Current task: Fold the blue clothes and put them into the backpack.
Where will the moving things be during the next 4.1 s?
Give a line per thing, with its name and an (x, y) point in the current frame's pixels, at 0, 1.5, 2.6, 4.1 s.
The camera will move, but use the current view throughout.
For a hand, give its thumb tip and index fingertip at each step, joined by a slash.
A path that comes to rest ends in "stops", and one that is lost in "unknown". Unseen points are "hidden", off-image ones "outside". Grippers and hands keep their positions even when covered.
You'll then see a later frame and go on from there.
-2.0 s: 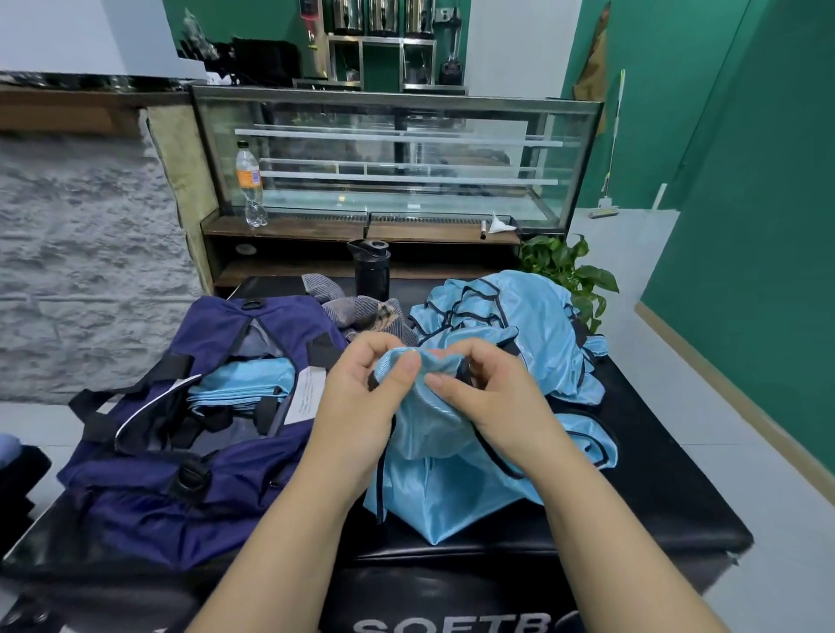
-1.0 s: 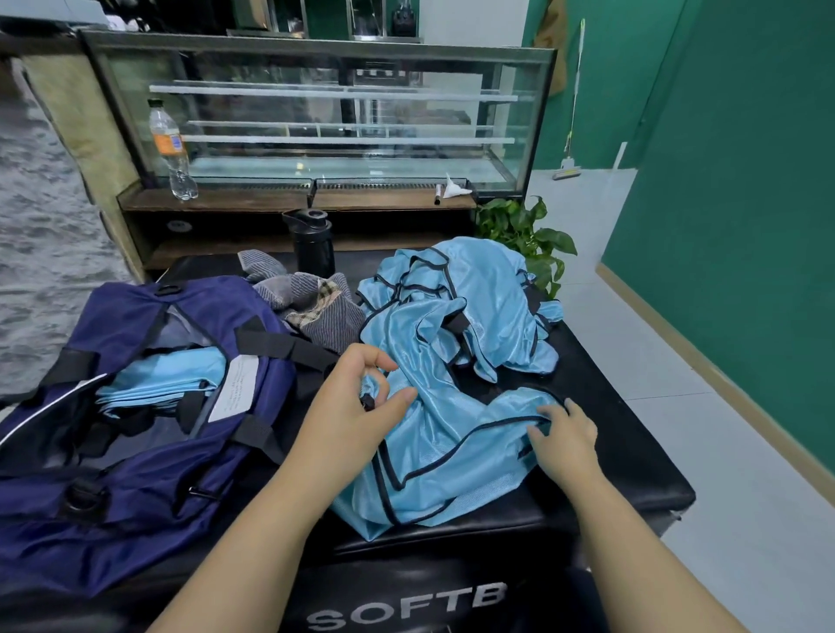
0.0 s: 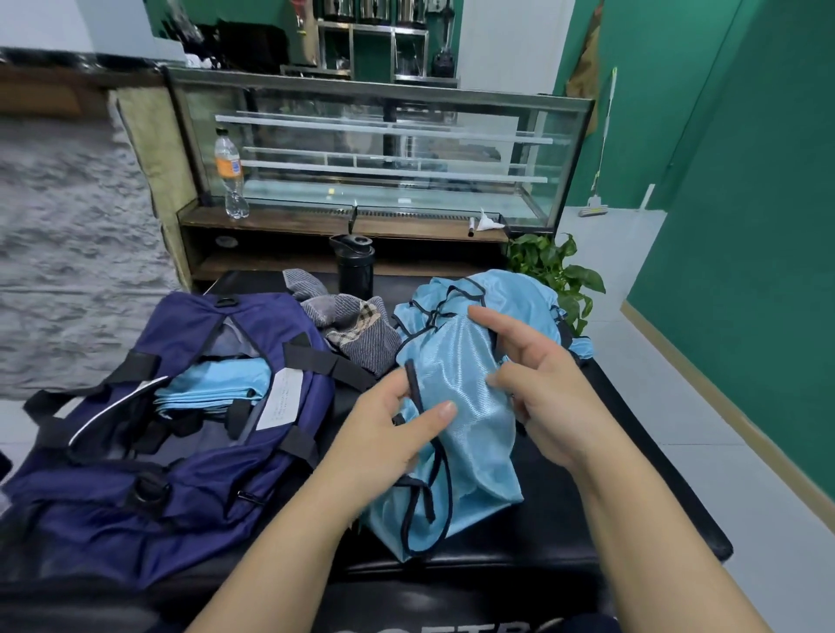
light blue vest with black trim: (454, 431) (415, 446) (422, 466) (453, 434)
left hand: (455, 402)/(460, 376) (394, 361)/(405, 365) (421, 389)/(449, 363) (476, 319)/(457, 332)
right hand: (486, 381)/(463, 311) (453, 361)/(461, 369) (446, 351)/(452, 356) (532, 290)/(510, 317)

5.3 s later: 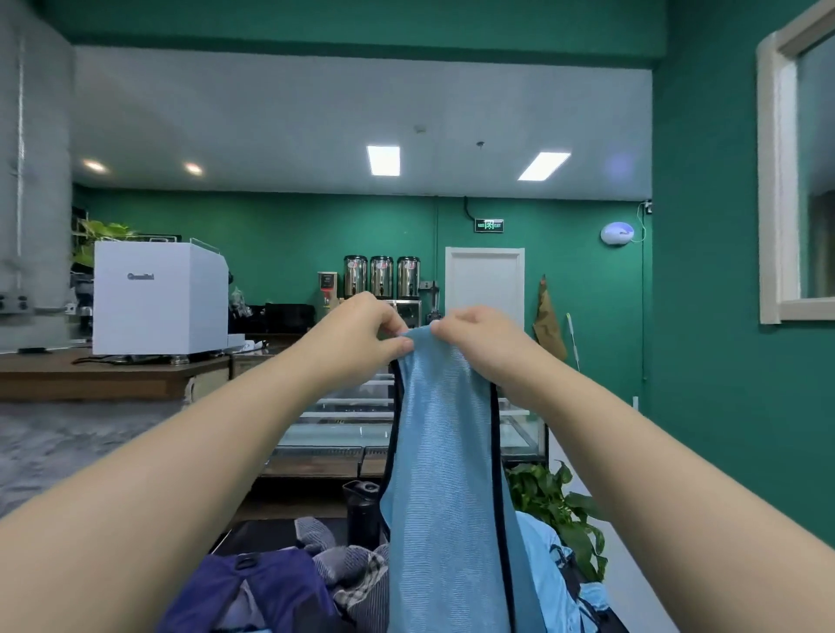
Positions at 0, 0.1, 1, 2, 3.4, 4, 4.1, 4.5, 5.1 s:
light blue vest with black trim: (447, 509) (446, 513) (421, 519) (471, 612) outside outside outside outside outside
left hand: (416, 339)/(405, 354) (412, 337)/(396, 357) (389, 403)/(387, 413) (416, 487)/(403, 485) outside outside outside outside (394, 625)/(399, 615)
right hand: (432, 324)/(438, 347) (425, 324)/(427, 349) (531, 297)/(522, 306) (542, 323)/(533, 333) (460, 524)/(466, 537) outside outside outside/(471, 621) (484, 612)/(500, 623)

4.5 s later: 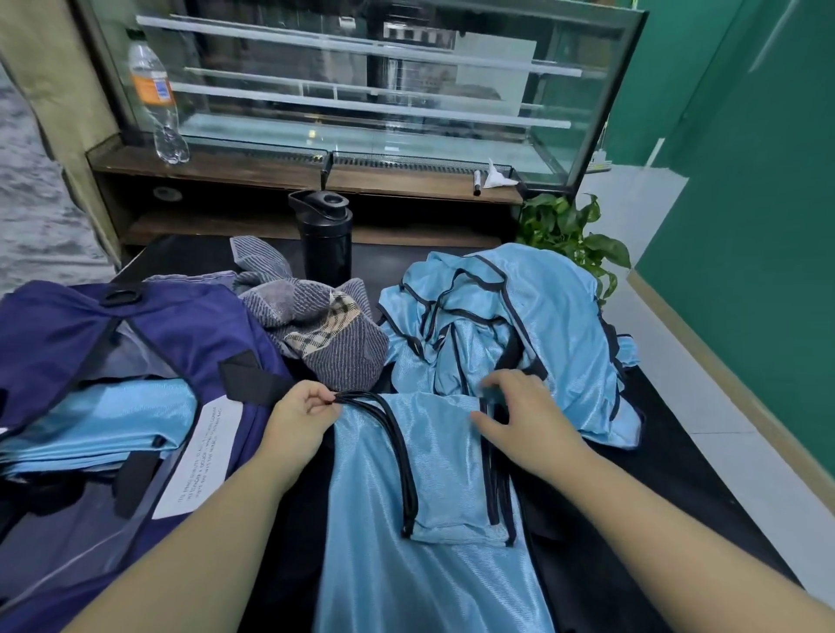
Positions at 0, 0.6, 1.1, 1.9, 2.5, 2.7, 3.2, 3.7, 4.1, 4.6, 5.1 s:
light blue vest with black trim: (431, 519) (453, 514) (486, 538) (486, 532) (484, 632) outside outside (479, 620) (477, 619) (478, 625) (488, 626)
left hand: (338, 410)/(334, 401) (367, 379)/(374, 367) (434, 413)/(412, 420) (402, 369)/(422, 374) (376, 549)/(390, 567) (364, 553)/(384, 569) (452, 501)/(478, 485) (440, 478)/(442, 456) (441, 482)/(415, 448) (428, 463)/(401, 451) (415, 459)/(423, 437)
right hand: (467, 411)/(476, 384) (502, 382)/(524, 396) (544, 439)/(552, 444) (571, 418)/(574, 418) (595, 584)/(575, 561) (610, 602)/(578, 574) (584, 486)/(540, 446) (576, 511)/(569, 502) (580, 470)/(573, 481) (583, 490)/(567, 486) (621, 472)/(630, 485)

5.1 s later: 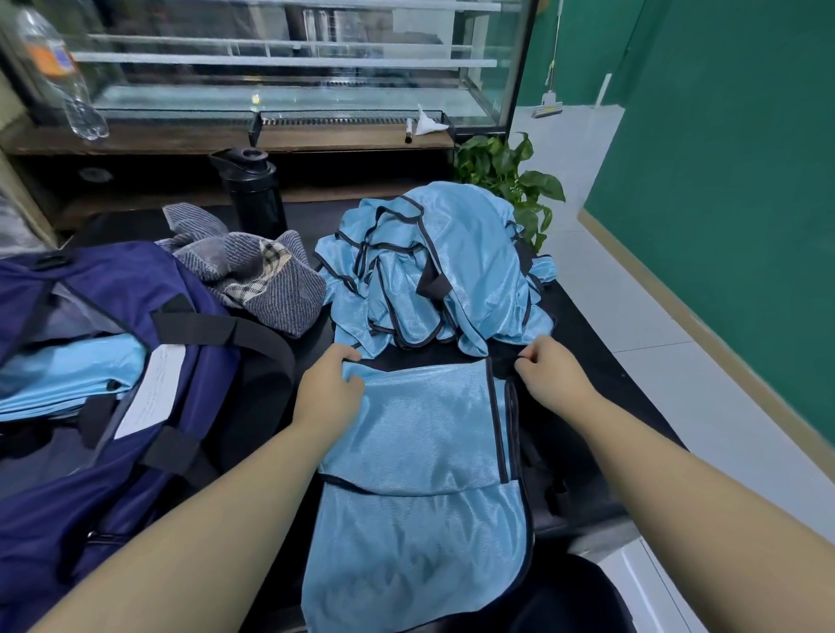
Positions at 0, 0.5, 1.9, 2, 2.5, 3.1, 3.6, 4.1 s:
light blue vest with black trim: (420, 489) (429, 490) (424, 475) (426, 484) (418, 495) (410, 483) (422, 470) (424, 474)
left hand: (351, 373)/(357, 355) (389, 384)/(384, 358) (327, 438)/(349, 431) (323, 471)/(348, 460) (302, 541)/(315, 548) (349, 422)/(370, 431) (367, 536)/(381, 519) (336, 529)/(390, 508)
right hand: (525, 360)/(529, 367) (475, 357)/(466, 346) (525, 438)/(525, 423) (528, 478)/(526, 458) (496, 556)/(511, 535) (477, 532)/(456, 523) (489, 464)/(461, 434) (504, 530)/(462, 503)

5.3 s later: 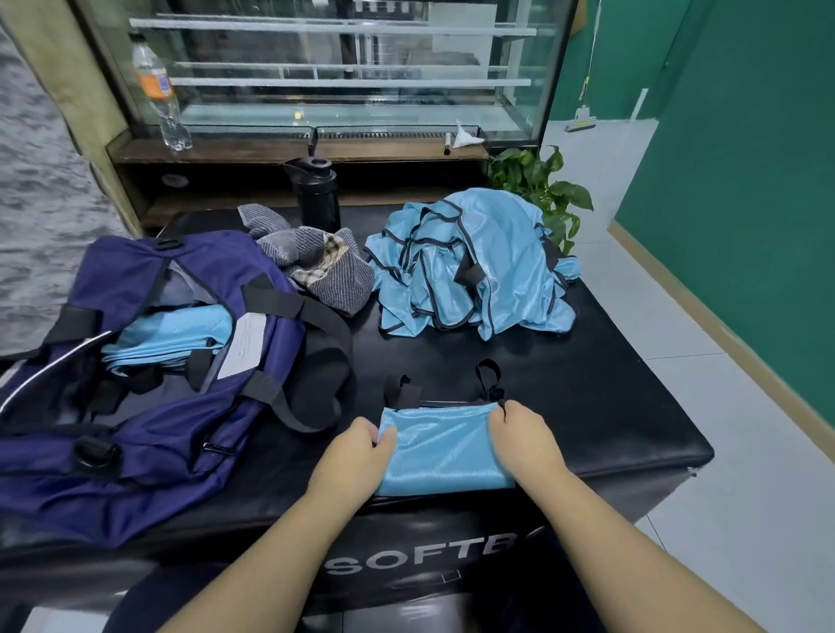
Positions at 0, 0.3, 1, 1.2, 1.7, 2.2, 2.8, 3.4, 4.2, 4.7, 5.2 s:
light blue vest with black trim: (441, 448) (442, 446) (382, 444) (317, 408) (216, 315) (164, 319) (161, 316) (165, 326) (155, 334) stops
left hand: (388, 423)/(373, 445) (393, 430)/(378, 450) (360, 379)/(341, 374) (308, 350)/(287, 335) (176, 334)/(177, 317) (96, 309)/(108, 294) (130, 333)/(113, 349) (157, 327)/(169, 329) (225, 291)/(234, 270) (301, 358)/(302, 336) (302, 357)/(305, 338)
right hand: (503, 408)/(503, 433) (493, 404)/(487, 383) (352, 395)/(354, 378) (301, 360)/(325, 348) (252, 277)/(255, 289) (216, 316)/(209, 323) (211, 324)/(203, 314) (205, 358)/(179, 331) (268, 315)/(262, 288) (497, 265)/(508, 264) (492, 272)/(492, 275)

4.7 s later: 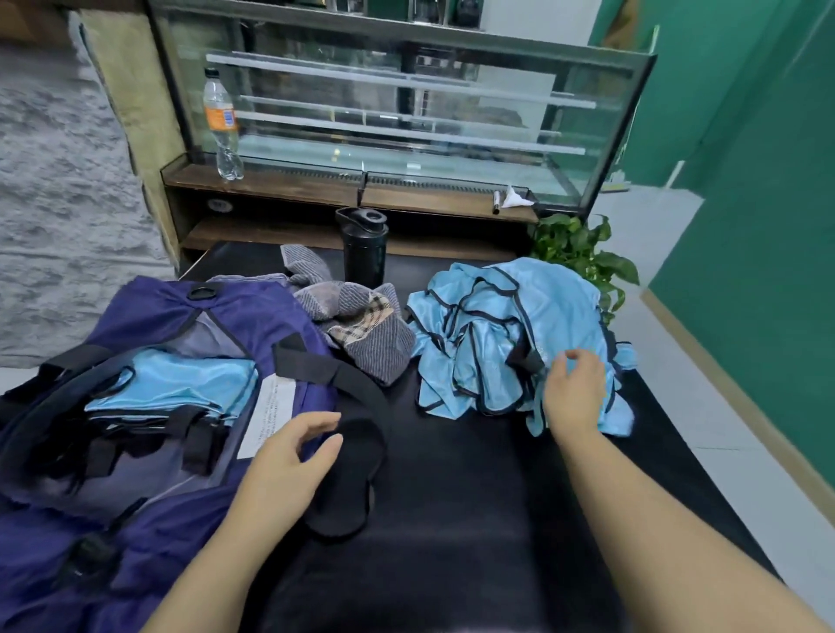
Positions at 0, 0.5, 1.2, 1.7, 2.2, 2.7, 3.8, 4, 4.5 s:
light blue vest with black trim: (564, 326) (561, 325) (526, 376) (490, 406) (476, 419) (468, 425) (450, 447) (439, 437) (431, 470)
left hand: (337, 443)/(342, 421) (339, 448)/(347, 427) (455, 455)/(409, 377) (376, 471)/(394, 457) (375, 447)/(386, 431) (341, 419)/(354, 406) (378, 375)/(362, 331) (345, 396)/(341, 322) (353, 444)/(375, 394)
right hand: (560, 356)/(570, 355) (552, 361)/(551, 364) (432, 417)/(434, 424) (450, 439)/(431, 417) (474, 373)/(483, 347) (429, 320)/(429, 295) (427, 399)/(396, 323) (468, 405)/(443, 312) (483, 463)/(442, 386)

